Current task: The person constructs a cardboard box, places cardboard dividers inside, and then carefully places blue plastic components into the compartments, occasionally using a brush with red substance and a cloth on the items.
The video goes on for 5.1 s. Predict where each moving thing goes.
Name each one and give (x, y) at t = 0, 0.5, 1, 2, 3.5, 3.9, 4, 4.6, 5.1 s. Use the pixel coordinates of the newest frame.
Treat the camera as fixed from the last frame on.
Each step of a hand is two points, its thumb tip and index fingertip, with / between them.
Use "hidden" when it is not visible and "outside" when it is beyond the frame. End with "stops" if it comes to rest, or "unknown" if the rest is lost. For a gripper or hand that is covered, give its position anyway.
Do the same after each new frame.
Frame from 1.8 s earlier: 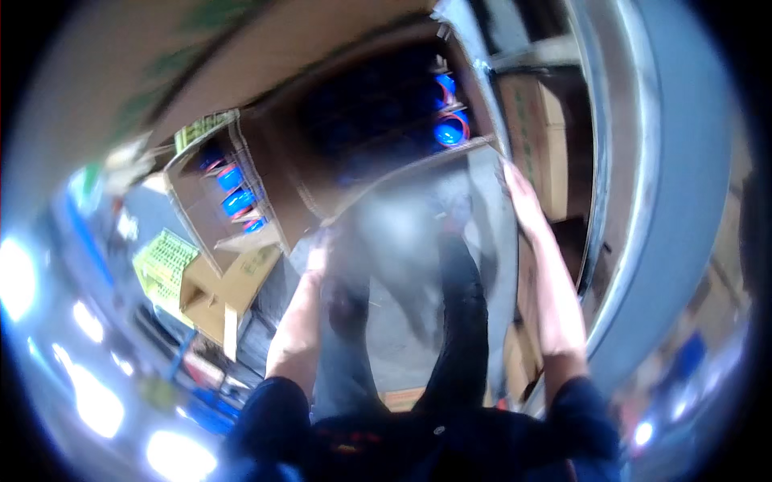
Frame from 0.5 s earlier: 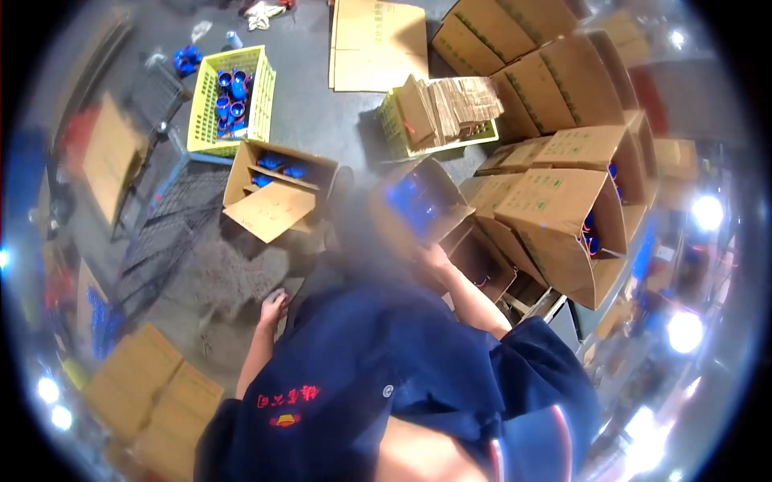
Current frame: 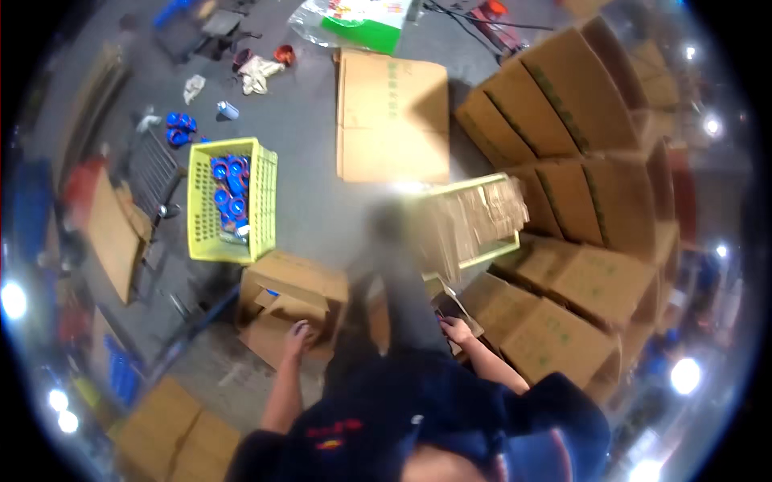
cardboard carton with green print: (393, 118) (393, 118) (394, 135) (368, 99) (275, 93) (327, 107) (326, 42) (364, 28) (380, 21)
left hand: (307, 325)/(306, 321) (341, 194)/(338, 192) (351, 145)/(345, 146) (372, 154)/(363, 145) (198, 216)/(200, 206) (251, 205)/(243, 195) (246, 188)/(231, 182) (294, 162)/(285, 157) (266, 68)/(261, 69)
right hand: (440, 323)/(441, 326) (405, 264)/(405, 256) (394, 259)/(393, 253) (417, 153)/(421, 134) (481, 85)/(463, 89) (438, 41)/(437, 39) (460, 25)/(457, 20) (405, 52)/(405, 49) (384, 51)/(388, 51)

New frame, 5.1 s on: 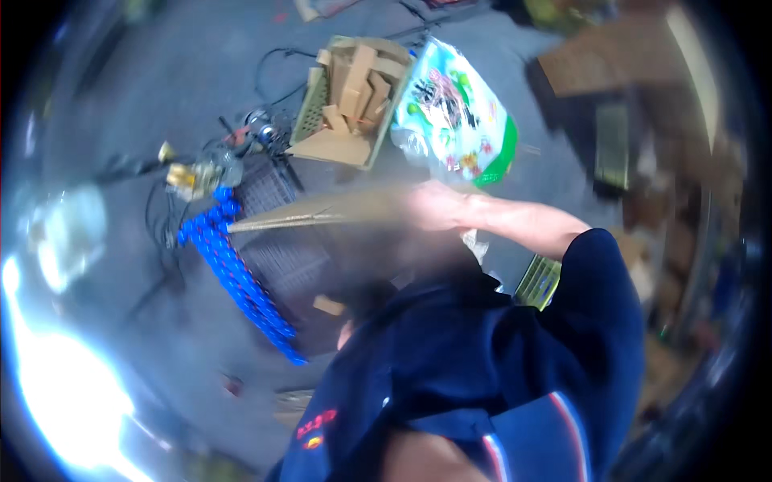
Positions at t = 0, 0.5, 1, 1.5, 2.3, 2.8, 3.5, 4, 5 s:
cardboard carton with green print: (344, 210) (322, 207) (343, 224) (348, 244) (354, 205) (352, 223) (349, 241) stops
left hand: (360, 329)/(354, 329) (327, 252)/(314, 241) (318, 211)/(294, 204) (334, 270)/(316, 253) (345, 218)/(333, 205) (350, 219)/(341, 211) (351, 220)/(342, 207) (376, 233)/(378, 225) (352, 245)/(344, 241)
right hand: (410, 222)/(405, 210) (364, 245)/(357, 229) (374, 234)/(363, 218) (377, 231)/(369, 223) (367, 225)/(375, 218) (334, 191)/(334, 185) (359, 261)/(351, 238) (362, 249)/(363, 247) (351, 228)/(340, 227)

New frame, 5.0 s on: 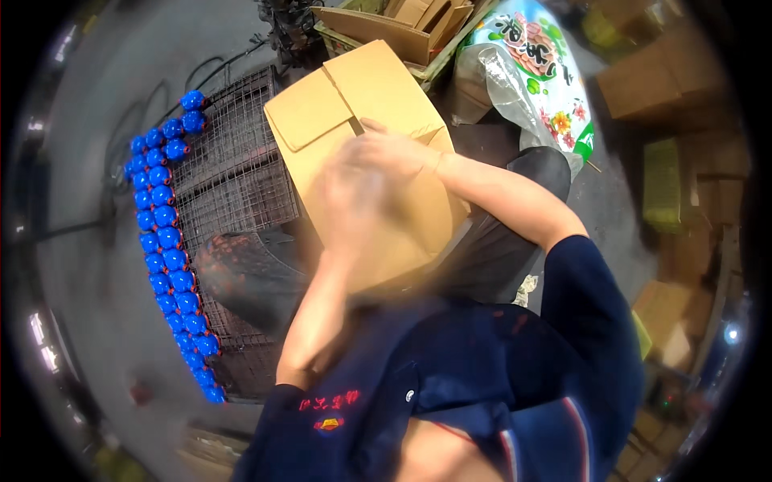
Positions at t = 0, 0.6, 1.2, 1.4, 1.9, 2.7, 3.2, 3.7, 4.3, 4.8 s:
cardboard carton with green print: (365, 166) (333, 122) (342, 136) (347, 137) (346, 165) stops
cardboard liner sheet: (374, 31) (373, 33) (371, 34) (371, 34) (357, 149) (366, 89) (365, 160) (351, 189) stops
large cardboard divider sheet: hidden hidden (371, 35) (371, 35) (351, 154) (196, 180) (217, 190) stops
large cardboard divider sheet: hidden hidden (371, 35) (371, 35) (347, 159) (196, 180) (217, 190) stops
stack of small cardboard dividers: (270, 328) (270, 328) (270, 328) (270, 328) (270, 328) (270, 328) (280, 319) (255, 332) (237, 349) (251, 388)
blue housing with red rims: (206, 345) (206, 345) (206, 345) (206, 345) (206, 345) (206, 345) (206, 345) (206, 345) (214, 344) (230, 339)
left hand: (368, 180)/(354, 167) (272, 233)/(255, 207) (377, 226)/(356, 182) (389, 239)/(392, 214) (297, 199)/(317, 170) (159, 214)/(164, 202) (289, 309)/(273, 325) (257, 326)/(261, 312) (228, 348)/(239, 343) (245, 364)/(254, 355)
right hand: (370, 156)/(349, 145) (470, 41)/(418, 45) (408, 39)/(415, 23) (400, 44)/(404, 26) (467, 211)/(449, 191) (482, 125)/(485, 107) (422, 145)/(428, 128) (422, 176)/(417, 153) (275, 233)/(260, 228) (224, 277)/(232, 295)

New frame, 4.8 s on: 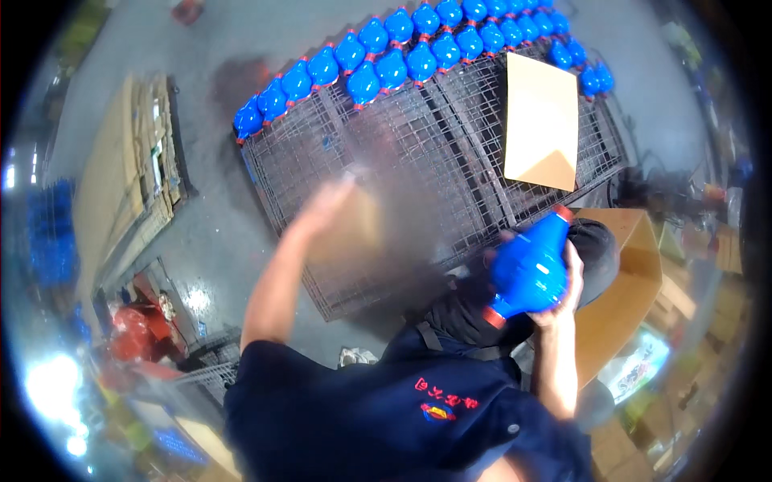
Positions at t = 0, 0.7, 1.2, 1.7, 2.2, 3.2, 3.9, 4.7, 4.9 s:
stack of small cardboard dividers: (347, 229) (254, 159) (281, 187) (345, 247) (560, 303) (651, 335) (624, 429) (625, 443) (623, 439)
blue housing with red rims: (530, 269) (631, 329) (619, 324) (622, 332) (554, 286) hidden hidden hidden hidden
blue housing with red rims: (247, 122) (247, 122) (266, 154) (323, 221) (624, 245) (668, 334) (670, 439) (661, 449) (663, 449)
left hand: (343, 183)/(351, 188) (299, 124)/(286, 121) (308, 186)/(299, 183) (317, 209)/(323, 213) (484, 215)/(499, 230) (577, 241)/(573, 210) (597, 374)/(627, 308) (591, 367)/(618, 315) (590, 367)/(618, 315)
right hand: (578, 242)/(531, 225) (617, 327)/(634, 315) (623, 324)/(617, 306) (632, 329)/(619, 303) (551, 269)/(548, 273) (628, 292)/(614, 284) (613, 318)/(587, 337) (614, 350)/(604, 345) (612, 350)/(603, 343)

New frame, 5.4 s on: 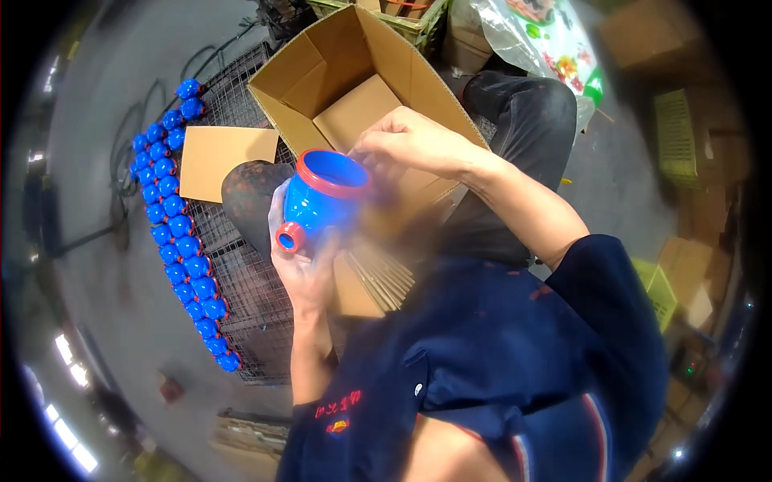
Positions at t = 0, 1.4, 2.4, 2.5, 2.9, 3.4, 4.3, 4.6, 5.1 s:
stack of small cardboard dividers: (372, 281) (412, 266) (408, 263) (408, 263) (396, 268) (269, 297) (269, 333) (284, 353) (265, 296)
blue housing with red rims: (323, 200) (369, 188) (371, 189) (371, 190) (366, 184) (405, 149) hidden hidden hidden
blue housing with red rims: (215, 308) (215, 308) (215, 308) (215, 308) (215, 308) (215, 308) (236, 310) (234, 301) (260, 163)
left hand: (340, 225)/(287, 187) (397, 213)/(333, 159) (398, 216)/(336, 164) (399, 215)/(336, 163) (380, 216)/(325, 158) (230, 284)/(233, 277) (246, 321)/(252, 314) (255, 321)/(263, 322) (219, 248)/(239, 226)
right hand: (360, 151)/(354, 167) (400, 159)/(395, 153) (392, 145)/(386, 151) (393, 146)/(389, 152) (392, 146)/(387, 144) (397, 134)/(390, 131) (369, 123)/(358, 112) (316, 146)/(311, 128) (303, 215)/(283, 134)

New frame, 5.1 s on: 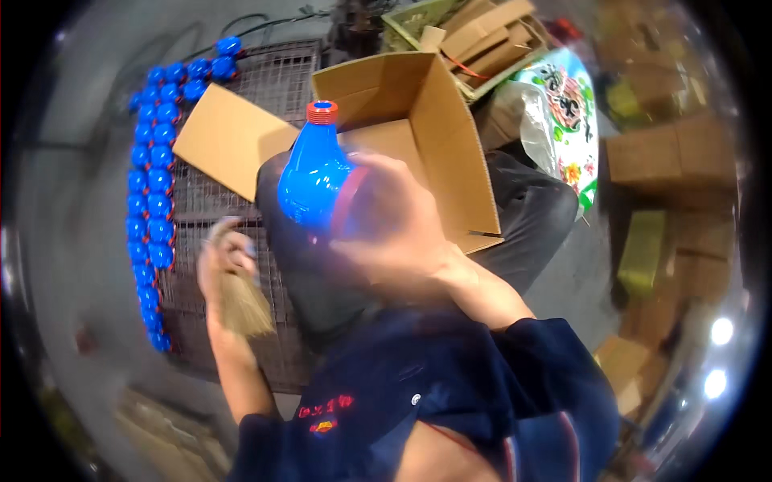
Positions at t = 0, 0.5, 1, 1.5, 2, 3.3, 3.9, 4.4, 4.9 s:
large cardboard divider sheet: (233, 140) (233, 140) (218, 155) (243, 120) (419, 174) (425, 169) (409, 167) (426, 204) (426, 204)
large cardboard divider sheet: (233, 140) (233, 140) (218, 156) (222, 123) (158, 134) (381, 178) stops
stack of small cardboard dividers: (245, 304) (233, 222) (205, 239) (149, 251) (175, 247) (347, 309) (343, 300) (320, 108) (348, 100)
blue housing with red rims: (321, 181) (389, 138) (418, 209) (432, 206) hidden hidden hidden hidden hidden
left hand: (213, 239)/(237, 222) (221, 204)/(228, 204) (197, 208)/(201, 212) (124, 185)/(131, 183) (148, 201)/(162, 197) (326, 283)/(343, 277) (324, 312)/(364, 256) (338, 85)/(337, 73) (318, 44)/(353, 39)
right hand: (340, 246)/(352, 162) (394, 167)/(401, 130) (419, 211)/(420, 202) (342, 69)/(321, 54) (452, 206)/(463, 200) (428, 166)/(437, 168) (416, 186)/(418, 185) (391, 124)/(404, 113) (346, 195)/(348, 193)

